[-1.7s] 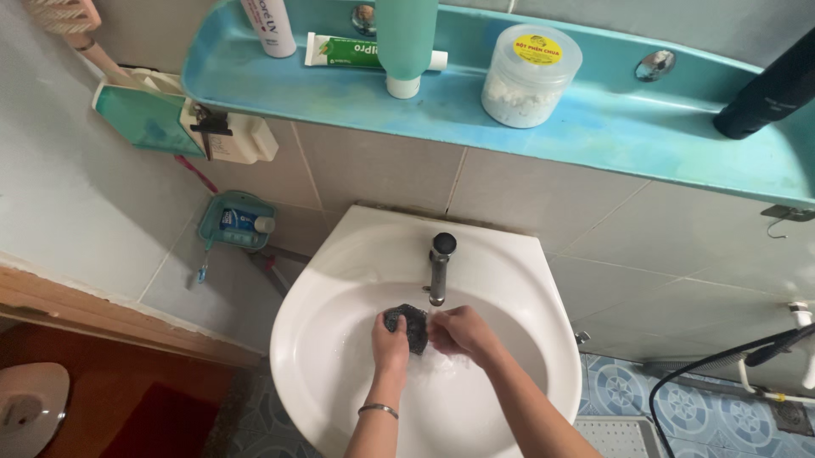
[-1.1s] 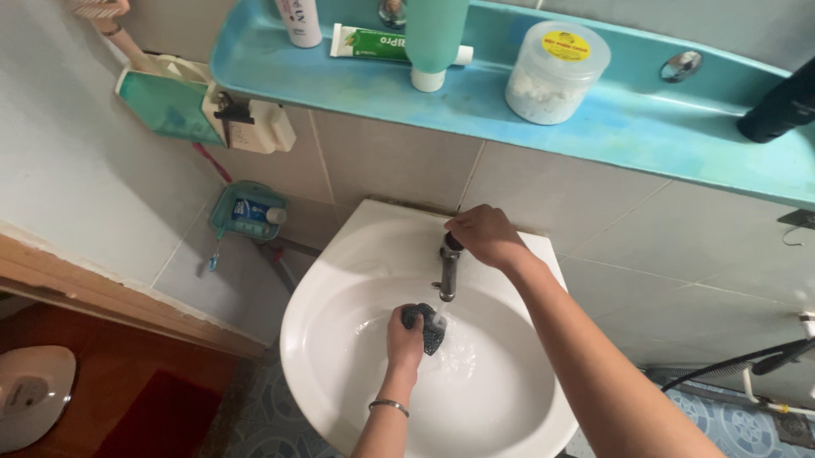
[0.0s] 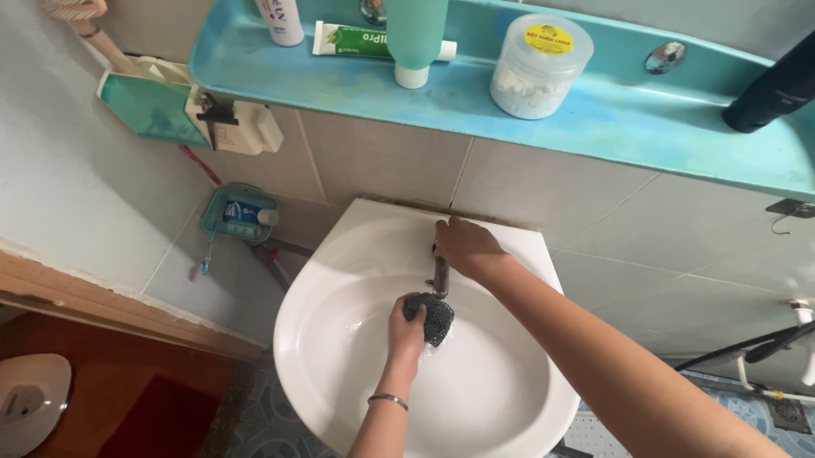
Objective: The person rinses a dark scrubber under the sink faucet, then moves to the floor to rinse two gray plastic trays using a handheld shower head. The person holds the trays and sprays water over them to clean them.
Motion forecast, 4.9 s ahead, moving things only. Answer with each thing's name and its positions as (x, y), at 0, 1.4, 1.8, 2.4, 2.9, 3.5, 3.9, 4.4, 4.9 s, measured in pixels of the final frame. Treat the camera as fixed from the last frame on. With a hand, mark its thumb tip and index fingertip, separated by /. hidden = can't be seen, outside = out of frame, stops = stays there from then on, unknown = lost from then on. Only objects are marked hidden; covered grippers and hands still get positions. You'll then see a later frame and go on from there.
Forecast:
dark mesh scrubber: (432, 318) (447, 324) (441, 322) (440, 319) (440, 317) (438, 340) (434, 356) (438, 352) (450, 351)
left hand: (424, 303)/(422, 293) (436, 309)/(439, 302) (444, 316)/(440, 304) (421, 306)/(431, 304) (415, 298)/(434, 297) (422, 318)/(430, 309) (427, 325)/(443, 329) (449, 346)/(442, 323) (453, 327)/(455, 357)
right hand: (438, 254)/(448, 235) (453, 250)/(442, 229) (453, 250)/(442, 226) (453, 252)/(443, 227) (441, 251)/(453, 235) (441, 363)/(443, 327) (444, 356)/(442, 345) (482, 374)/(485, 358) (482, 377)/(476, 375)

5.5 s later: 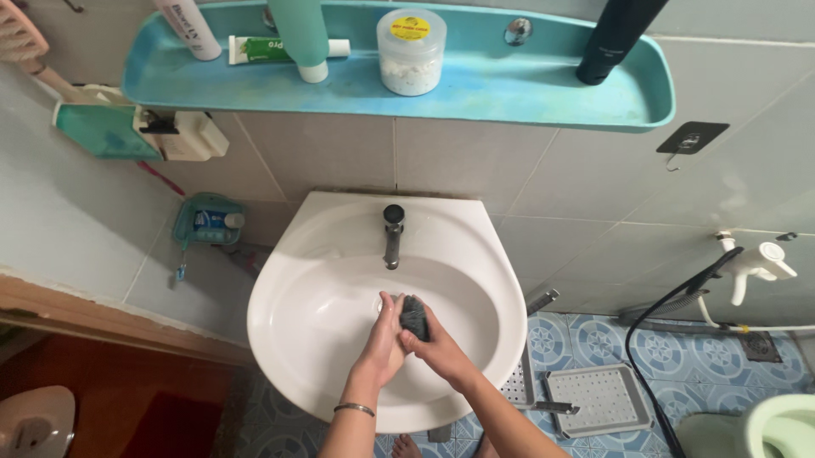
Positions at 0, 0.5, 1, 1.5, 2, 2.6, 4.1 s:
dark mesh scrubber: (414, 318) (431, 278) (424, 337) (419, 331) (445, 244) (419, 226) (414, 227)
left hand: (381, 293)/(408, 299) (360, 301)/(379, 303) (361, 306)/(381, 311) (365, 303)/(382, 309) (375, 299)/(394, 308) (398, 307)/(404, 302) (522, 319)/(524, 306)
right hand: (401, 333)/(411, 301) (419, 289)/(414, 272) (406, 326)/(417, 338) (410, 309)/(412, 328) (437, 253)/(447, 230) (430, 242)/(426, 213) (555, 321)/(543, 311)

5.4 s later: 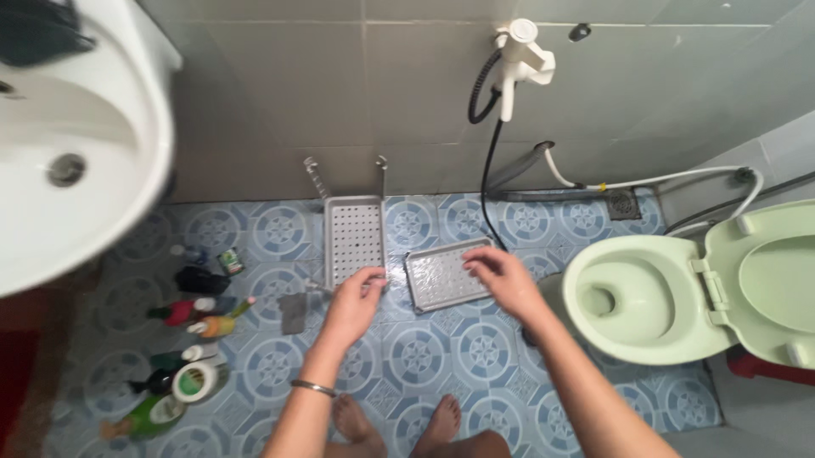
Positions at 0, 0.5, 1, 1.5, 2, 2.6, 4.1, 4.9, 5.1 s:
gray perforated tray with legs: (355, 242) (355, 242) (355, 242) (355, 242) (354, 251) (360, 251) (391, 233) (405, 226) (398, 225)
left hand: (380, 281)/(383, 272) (397, 293)/(397, 288) (378, 295)/(381, 289) (362, 300)/(365, 292) (400, 303)/(391, 294) (366, 312)/(370, 302) (359, 270)/(349, 260) (365, 256)/(347, 237) (341, 270)/(332, 252)
right hand: (474, 268)/(467, 262) (446, 288)/(442, 284) (441, 290)/(438, 285) (451, 284)/(448, 277) (456, 293)/(452, 285) (466, 291)/(466, 284) (463, 314)/(453, 309) (465, 314)/(450, 305) (456, 314)/(445, 302)

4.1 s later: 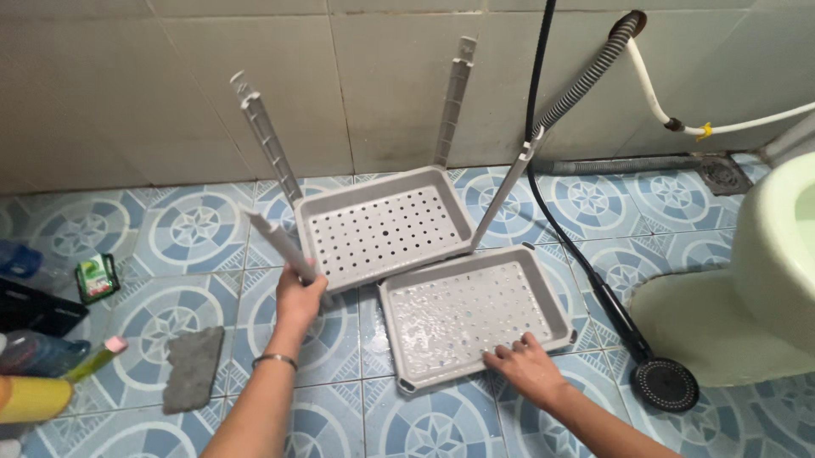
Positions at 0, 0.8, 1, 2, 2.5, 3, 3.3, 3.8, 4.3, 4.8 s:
gray perforated tray with legs: (385, 232) (407, 214) stops
gray scouring cloth: (194, 368) (194, 368) (194, 368) (139, 375) (30, 437) (60, 443) (70, 444) (84, 447) stops
black handheld shower head: (665, 383) (665, 383) (665, 383) (665, 383) (665, 383) (665, 383) (665, 383) (665, 383) (660, 370) (632, 384)
left hand: (324, 279)/(309, 263) (336, 254)/(307, 223) (288, 273)/(276, 244) (182, 394)/(184, 376) outside/(49, 445) outside/(107, 438) (263, 361)/(275, 328) (465, 302)/(467, 257) stops
right hand: (513, 366)/(494, 358) (517, 366)/(488, 350) (503, 365)/(480, 342) unknown

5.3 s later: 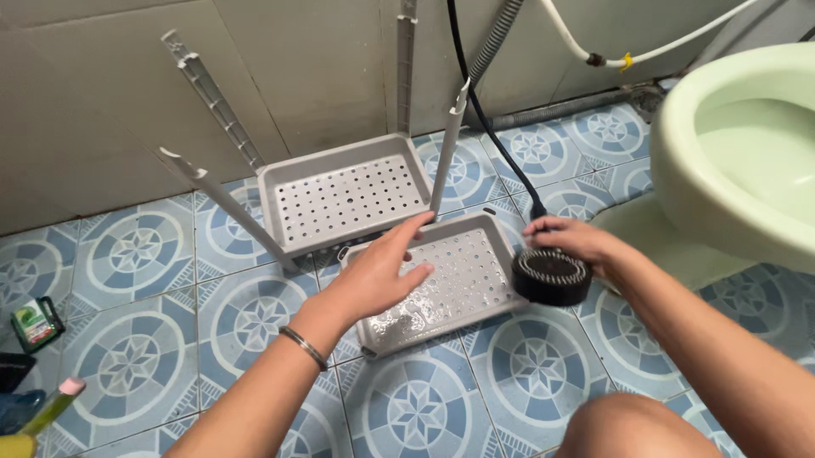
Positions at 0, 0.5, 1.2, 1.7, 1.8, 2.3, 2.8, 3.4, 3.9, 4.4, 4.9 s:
black handheld shower head: (551, 275) (488, 225) (375, 197) (469, 203) (504, 197) (522, 131) (489, 69) outside outside outside outside
left hand: (432, 270)/(431, 213) (456, 304)/(445, 207) (366, 236)/(364, 179) (312, 235)/(319, 205) (303, 240)/(312, 211) (281, 229)/(299, 212) (327, 143)/(360, 147) outside/(324, 7) unknown
right hand: (534, 243)/(525, 236) (478, 182)/(484, 213) (477, 251)/(497, 227) (536, 232)/(542, 203) (559, 225)/(566, 199) (587, 180)/(573, 192) (566, 115)/(528, 136) outside/(608, 11) outside unknown

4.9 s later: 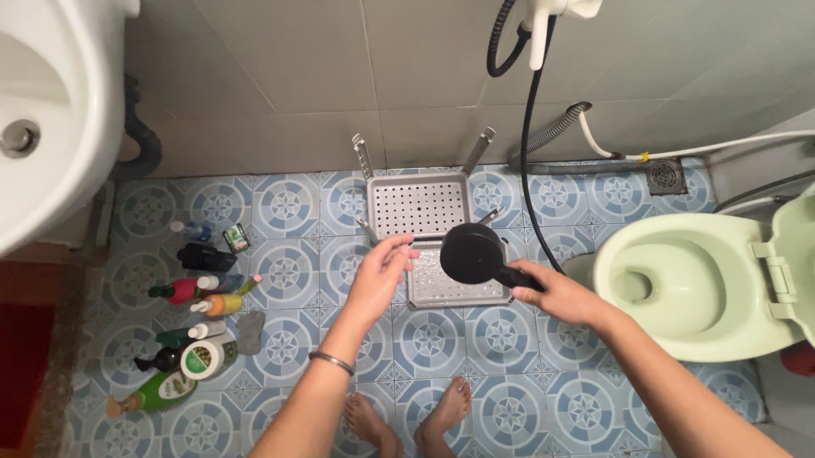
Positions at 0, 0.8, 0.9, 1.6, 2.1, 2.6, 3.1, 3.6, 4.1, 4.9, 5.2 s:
black handheld shower head: (472, 253) (470, 260) (470, 264) (503, 271) (539, 232) (573, 207) (583, 202) (576, 212) (558, 237) (573, 217) (571, 234)
left hand: (405, 251)/(413, 241) (398, 263)/(408, 256) (395, 265)/(405, 257) (396, 293)/(406, 285) (396, 289)/(406, 282) (396, 296)/(405, 289) (391, 309)/(398, 301) (390, 308)/(397, 299) (386, 311)/(392, 301) (387, 317)/(393, 305) (385, 318)/(392, 306)
right hand: (514, 294)/(506, 273) (513, 293)/(505, 276) (515, 295)/(507, 278) (541, 303)/(541, 279) (566, 273)/(571, 245) (588, 249)/(599, 229) (594, 248)/(608, 230) (591, 256)/(605, 238) (578, 276)/(588, 256) (590, 259)/(603, 242) (593, 273)/(602, 255)

